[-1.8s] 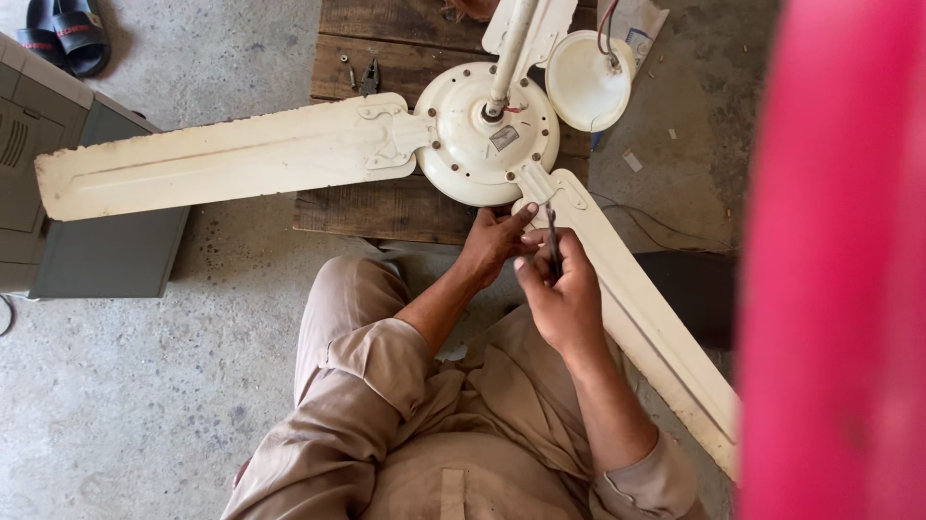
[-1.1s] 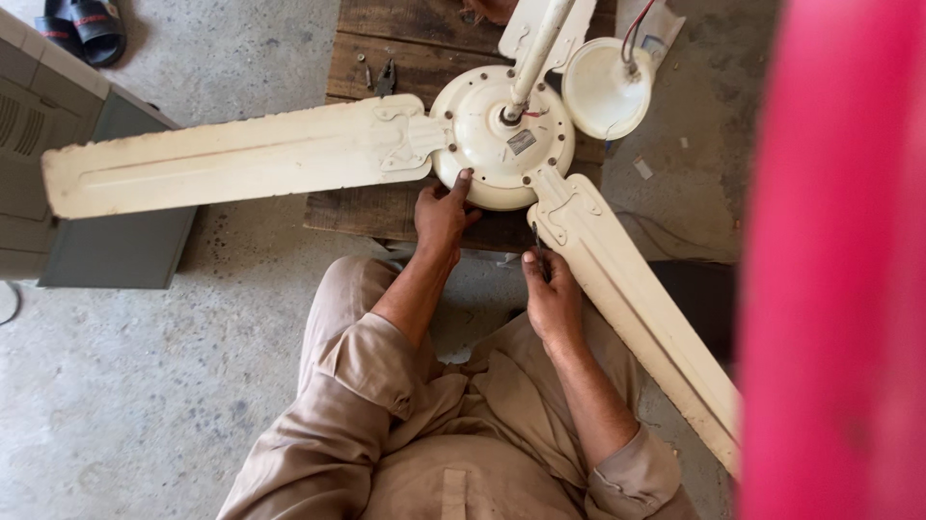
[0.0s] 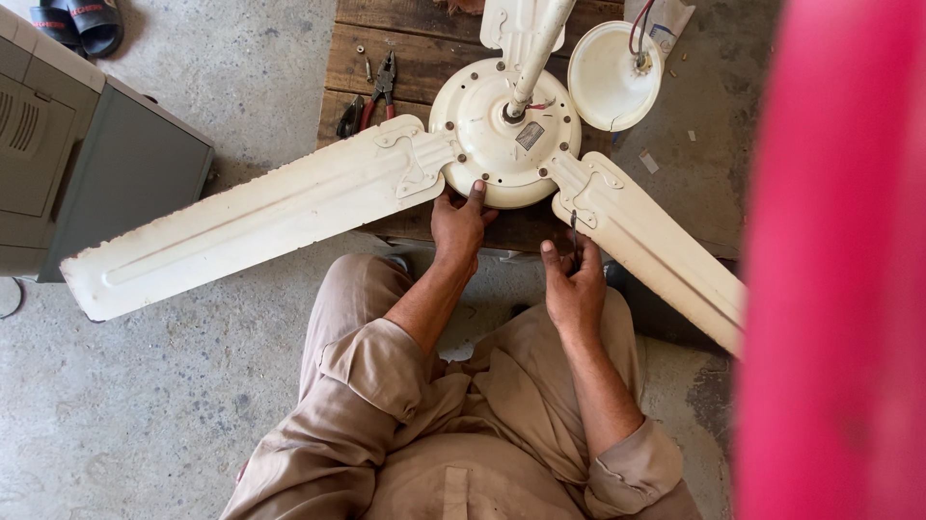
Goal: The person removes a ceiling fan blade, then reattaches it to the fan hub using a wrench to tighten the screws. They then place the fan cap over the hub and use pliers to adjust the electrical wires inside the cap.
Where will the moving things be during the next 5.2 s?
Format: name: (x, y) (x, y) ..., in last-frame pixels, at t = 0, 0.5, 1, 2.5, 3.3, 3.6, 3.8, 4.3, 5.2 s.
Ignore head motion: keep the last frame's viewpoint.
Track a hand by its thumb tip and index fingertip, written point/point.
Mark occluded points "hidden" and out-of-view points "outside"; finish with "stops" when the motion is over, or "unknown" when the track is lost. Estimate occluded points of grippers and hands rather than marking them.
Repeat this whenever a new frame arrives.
small metal wrench: (574, 238) (560, 243) (477, 141) (413, 41) (400, 69) stops
cracked white fan cap: (613, 77) (613, 77) (613, 77) (613, 77) (613, 77) (613, 77) (613, 77) (636, 58) outside
left hand: (479, 182)/(468, 183) (487, 185)/(468, 196) (432, 157)/(378, 110) (429, 159)/(381, 121) (426, 159)/(380, 118) (420, 160)/(378, 116) (427, 154)/(392, 112) (484, 154)/(475, 93) (495, 179)/(488, 118)
right hand: (543, 246)/(566, 233) (540, 248)/(551, 232) (479, 156)/(476, 141) (424, 57)/(424, 55) (501, 169)/(503, 172) (639, 132)/(672, 127) (615, 115)/(683, 89) (626, 108)/(658, 64) (650, 5)/outside

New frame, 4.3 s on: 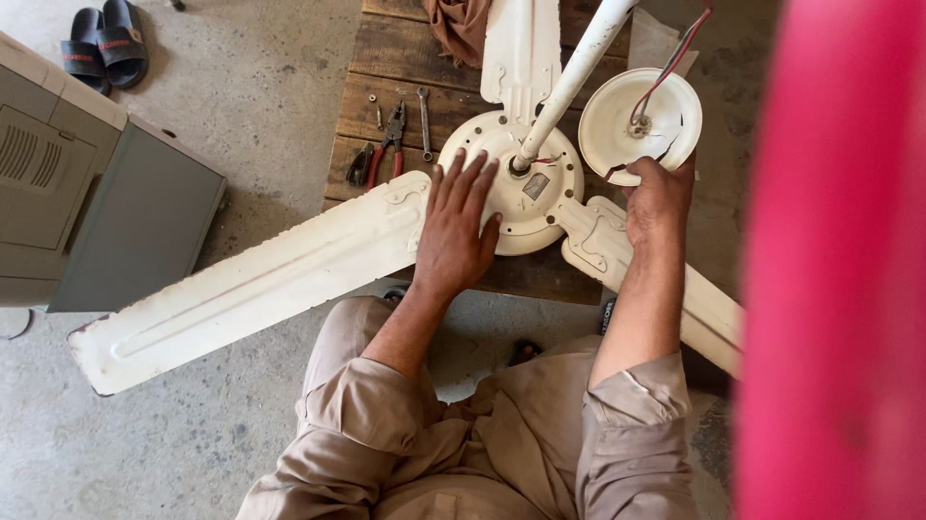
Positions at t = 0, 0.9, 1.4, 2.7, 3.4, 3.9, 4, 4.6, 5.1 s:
cracked white fan cap: (639, 126) (634, 7) (580, 33) (537, 71) (547, 64) (548, 69) (537, 82) (537, 98) (547, 82)
left hand: (493, 216)/(485, 160) (502, 236)/(497, 180) (504, 242)/(496, 180) (506, 250)/(496, 183) (508, 251)/(497, 184) (508, 252)/(497, 185) (507, 251)/(496, 185) (513, 252)/(497, 189) (515, 255)/(496, 185)
right hand: (630, 169)/(660, 128) (656, 98)/outside (588, 85)/outside (508, 156)/(577, 18) (538, 43)/(588, 1) (521, 87)/outside (529, 96)/outside (537, 149)/(556, 3) (564, 140)/outside

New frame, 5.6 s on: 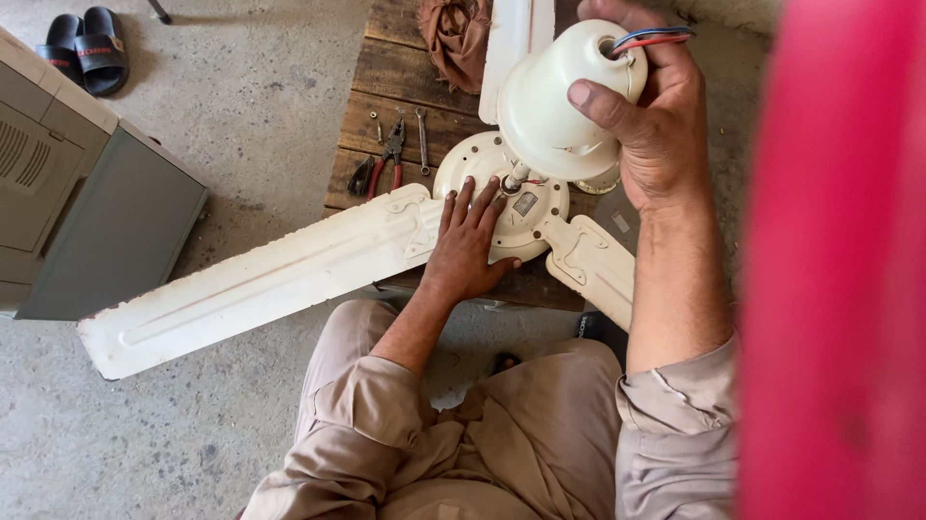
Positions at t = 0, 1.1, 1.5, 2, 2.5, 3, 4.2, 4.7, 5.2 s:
cracked white fan cap: (570, 100) (558, 100) (562, 84) (558, 80) (549, 89) (542, 65) (564, 68) (580, 104) (569, 120)
left hand: (515, 264)/(498, 196) (514, 265)/(497, 195) (516, 266)/(498, 195) (517, 265)/(498, 195) (517, 266)/(498, 194) (515, 266)/(500, 196) (621, 74)/(616, 9) (620, 92)/(624, 30) (612, 109)/(595, 52)
right hand: (574, 97)/(596, 13) (591, 105)/(590, 19) (586, 115)/(599, 21) (590, 115)/(610, 5) (559, 122)/(593, 13) (543, 91)/(586, 0) (510, 111)/(583, 9) (492, 195)/(537, 138) (515, 175)/(516, 158)

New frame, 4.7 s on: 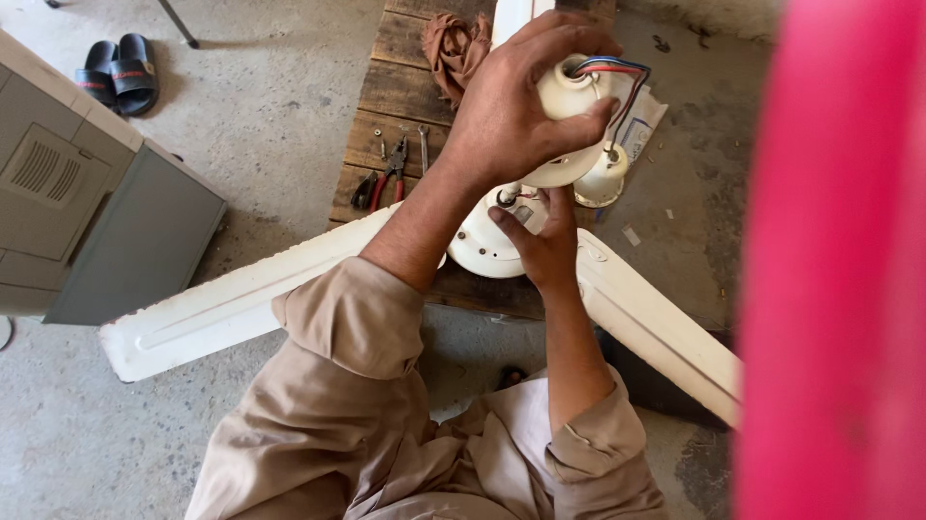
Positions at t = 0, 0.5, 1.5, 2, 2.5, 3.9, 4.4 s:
cracked white fan cap: (567, 118) (558, 134) (553, 151) (567, 154) (527, 193) stops
left hand: (606, 107)/(606, 49) (599, 123)/(582, 69) (574, 161)/(592, 100) (606, 130)/(588, 90) (544, 191)/(538, 154) (543, 201)/(531, 160) (533, 182)/(531, 155)
right hand: (491, 206)/(535, 151) (518, 187)/(519, 170) (576, 177)/(581, 141) (547, 193)/(561, 164) (505, 250)/(561, 161) (494, 238)/(534, 169) (495, 235)/(534, 173)

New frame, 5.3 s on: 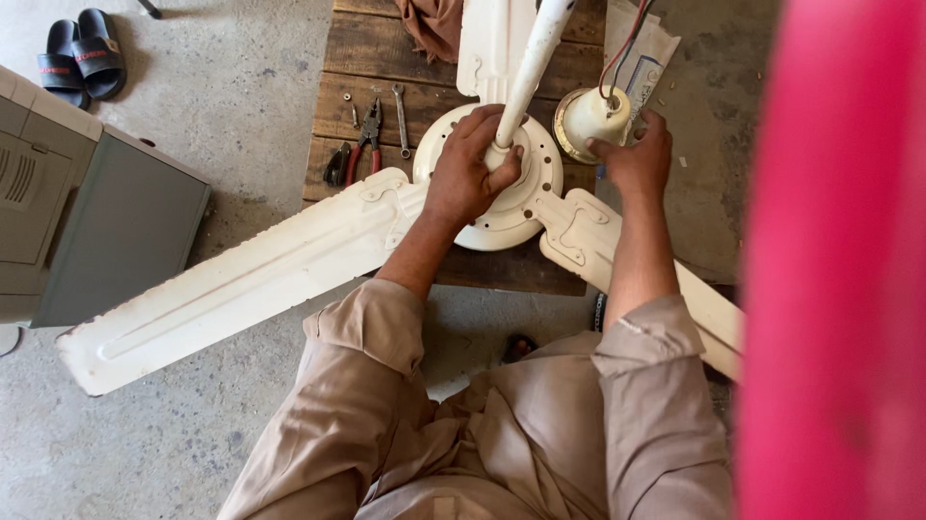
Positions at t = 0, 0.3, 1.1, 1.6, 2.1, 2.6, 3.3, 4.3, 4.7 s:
white fan cap with stained rim: (593, 123) (584, 121) (653, 37) outside outside outside outside outside (474, 1)
right hand: (587, 143)/(648, 110) (563, 137)/(623, 95) (607, 92)/(712, 17) (616, 59)/outside (609, 33)/outside (553, 50)/outside outside (558, 62)/outside (521, 130)/(556, 49)

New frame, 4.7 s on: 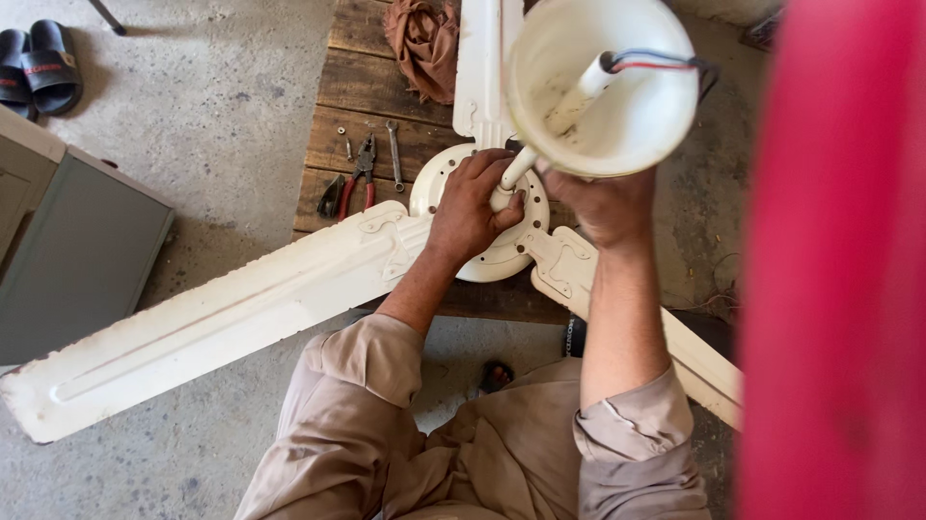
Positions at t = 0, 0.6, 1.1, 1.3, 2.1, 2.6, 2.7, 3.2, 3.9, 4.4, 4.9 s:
white fan cap with stained rim: (600, 87) (561, 120) (585, 89) (586, 80) (605, 69) (599, 68) (598, 61) (606, 66) (598, 55) (601, 59) (592, 65)
left hand: (524, 194)/(514, 162) (522, 205)/(518, 167) (521, 196)/(511, 147) (510, 177)/(510, 115) (542, 104)/(530, 19) (589, 107)/(540, 9) (579, 89)/(545, 16) (585, 103)/(548, 24) (580, 121)/(518, 40) (582, 141)/(510, 44) (580, 148)/(509, 52)
right hand: (545, 172)/(577, 101) (520, 191)/(549, 139) (534, 169)/(602, 112) (536, 162)/(623, 102) (572, 147)/(648, 102) (565, 147)/(656, 106) (568, 142)/(652, 103) (578, 138)/(597, 121) (587, 138)/(601, 127) (586, 134)/(602, 116) (575, 145)/(587, 130)

